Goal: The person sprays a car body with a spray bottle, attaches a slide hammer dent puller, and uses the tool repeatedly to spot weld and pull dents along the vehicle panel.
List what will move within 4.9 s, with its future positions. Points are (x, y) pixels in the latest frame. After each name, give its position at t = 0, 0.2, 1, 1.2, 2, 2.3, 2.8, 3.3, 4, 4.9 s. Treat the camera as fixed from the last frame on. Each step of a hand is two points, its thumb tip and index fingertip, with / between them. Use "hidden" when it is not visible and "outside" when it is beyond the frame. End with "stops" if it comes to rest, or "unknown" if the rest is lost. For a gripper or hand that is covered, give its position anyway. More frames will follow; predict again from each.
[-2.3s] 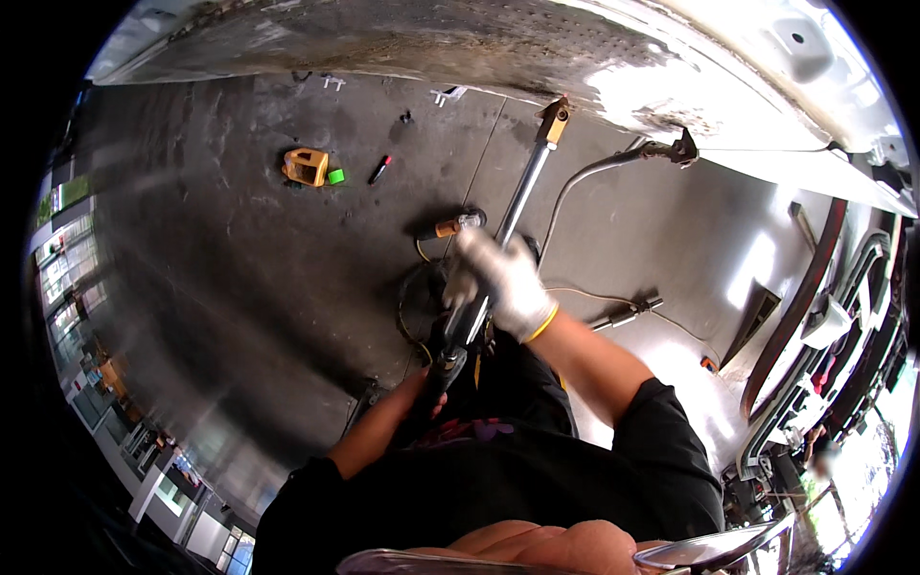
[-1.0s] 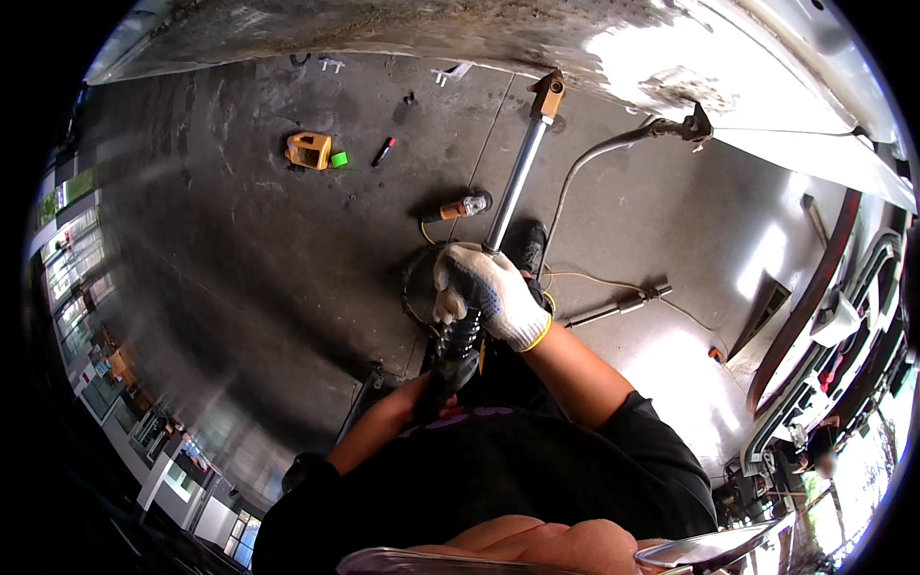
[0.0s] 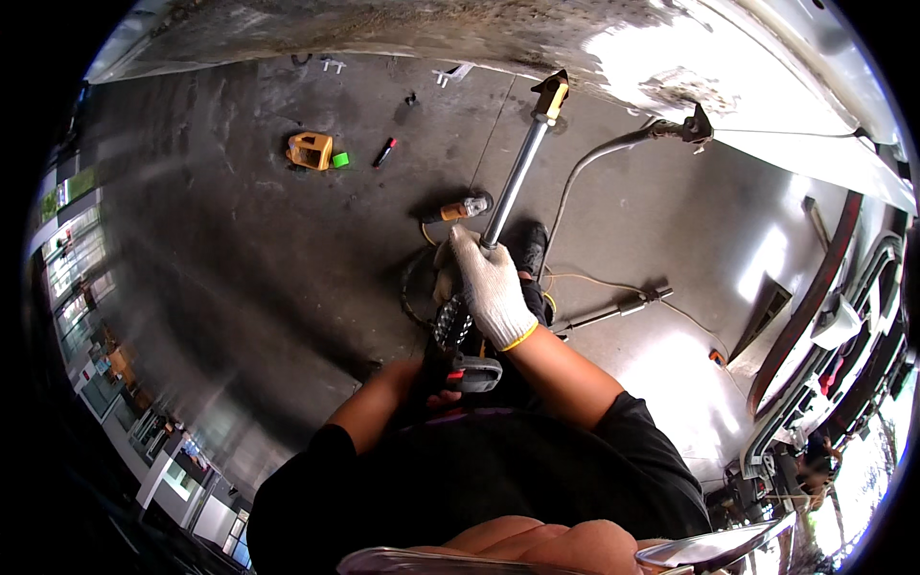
slide hammer dent puller: (492, 237) (490, 227) (488, 241) (491, 217) (491, 238) (496, 236) (508, 214) (472, 299) (501, 238) (501, 226)
left hand: (457, 361)/(464, 379) (458, 341)/(461, 362) (450, 341)/(448, 358) (427, 344)/(425, 364) (450, 360)/(451, 377) (452, 361)/(452, 379) (445, 358)/(445, 377) (420, 381)/(425, 394) (444, 362)/(447, 379) (425, 367)/(432, 386)
right hand: (456, 232)/(442, 264) (456, 215)/(449, 241) (480, 175)/(474, 197) (452, 232)/(440, 244) (447, 242)/(434, 271) (451, 234)/(439, 261) (468, 194)/(466, 226) (422, 309)/(416, 325) (463, 238)/(445, 272) (464, 223)/(458, 243)

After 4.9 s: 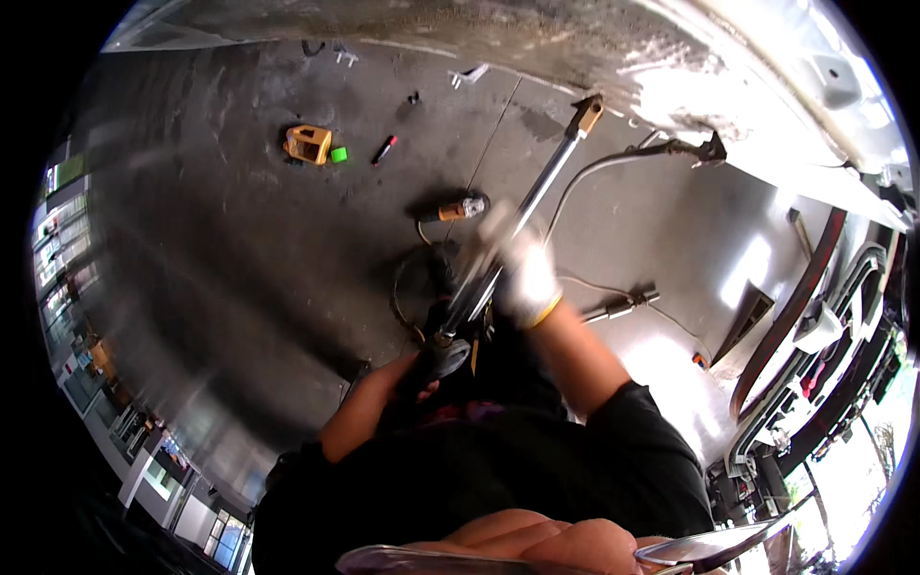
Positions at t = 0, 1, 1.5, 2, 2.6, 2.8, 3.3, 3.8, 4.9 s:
slide hammer dent puller: (515, 226) (504, 250) (507, 250) (496, 239) (455, 315) (473, 261) (506, 242) (506, 244) (521, 239)
left hand: (428, 362)/(435, 382) (455, 372)/(457, 387) (458, 373)/(459, 383) (444, 356)/(448, 369) (397, 380)/(399, 392) (421, 367)/(422, 379) (457, 369)/(456, 384) (462, 371)/(463, 384) (460, 341)/(469, 361)
right hand: (494, 219)/(484, 238) (481, 249)/(469, 274) (482, 247)/(474, 272) (468, 249)/(460, 253) (411, 326)/(405, 335) (449, 270)/(440, 282) (495, 241)/(475, 265) (492, 244)/(475, 269) (513, 243)/(485, 266)

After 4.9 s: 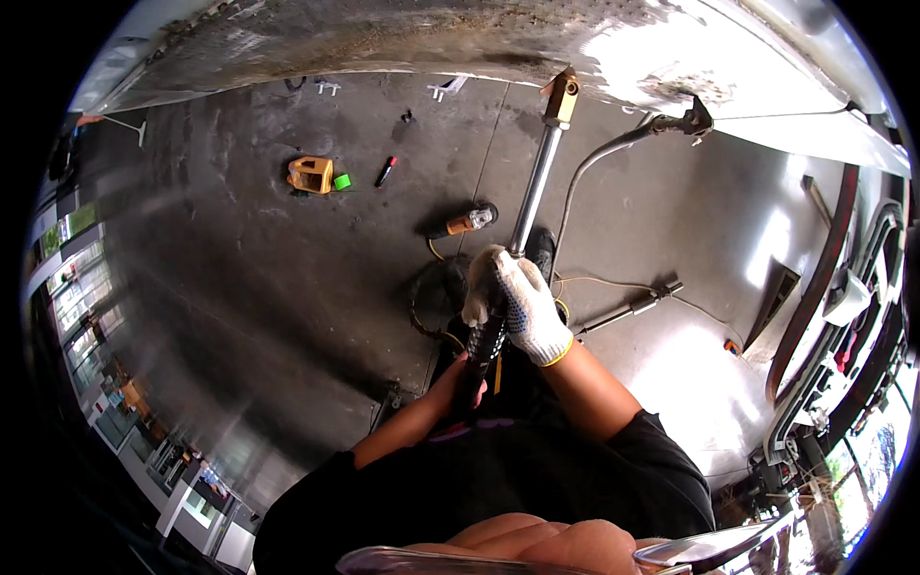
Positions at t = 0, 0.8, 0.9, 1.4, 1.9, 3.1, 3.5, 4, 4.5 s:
slide hammer dent puller: (517, 246) (508, 251) (509, 250) (507, 255) (493, 305) (493, 257) (523, 278) (482, 274) (481, 258)
left hand: (472, 357)/(483, 375) (487, 414)/(487, 403) (488, 416)/(488, 405) (478, 379)/(481, 392) (458, 392)/(460, 406) (461, 389)/(475, 397) (447, 396)/(456, 399) (423, 366)/(438, 378) (436, 370)/(456, 375)
right hand: (498, 255)/(475, 281) (491, 259)/(470, 289) (493, 257)/(470, 287) (478, 276)/(469, 285) (443, 318)/(444, 329) (463, 286)/(455, 296) (483, 279)/(476, 296) (444, 298)/(438, 312) (446, 274)/(438, 299)

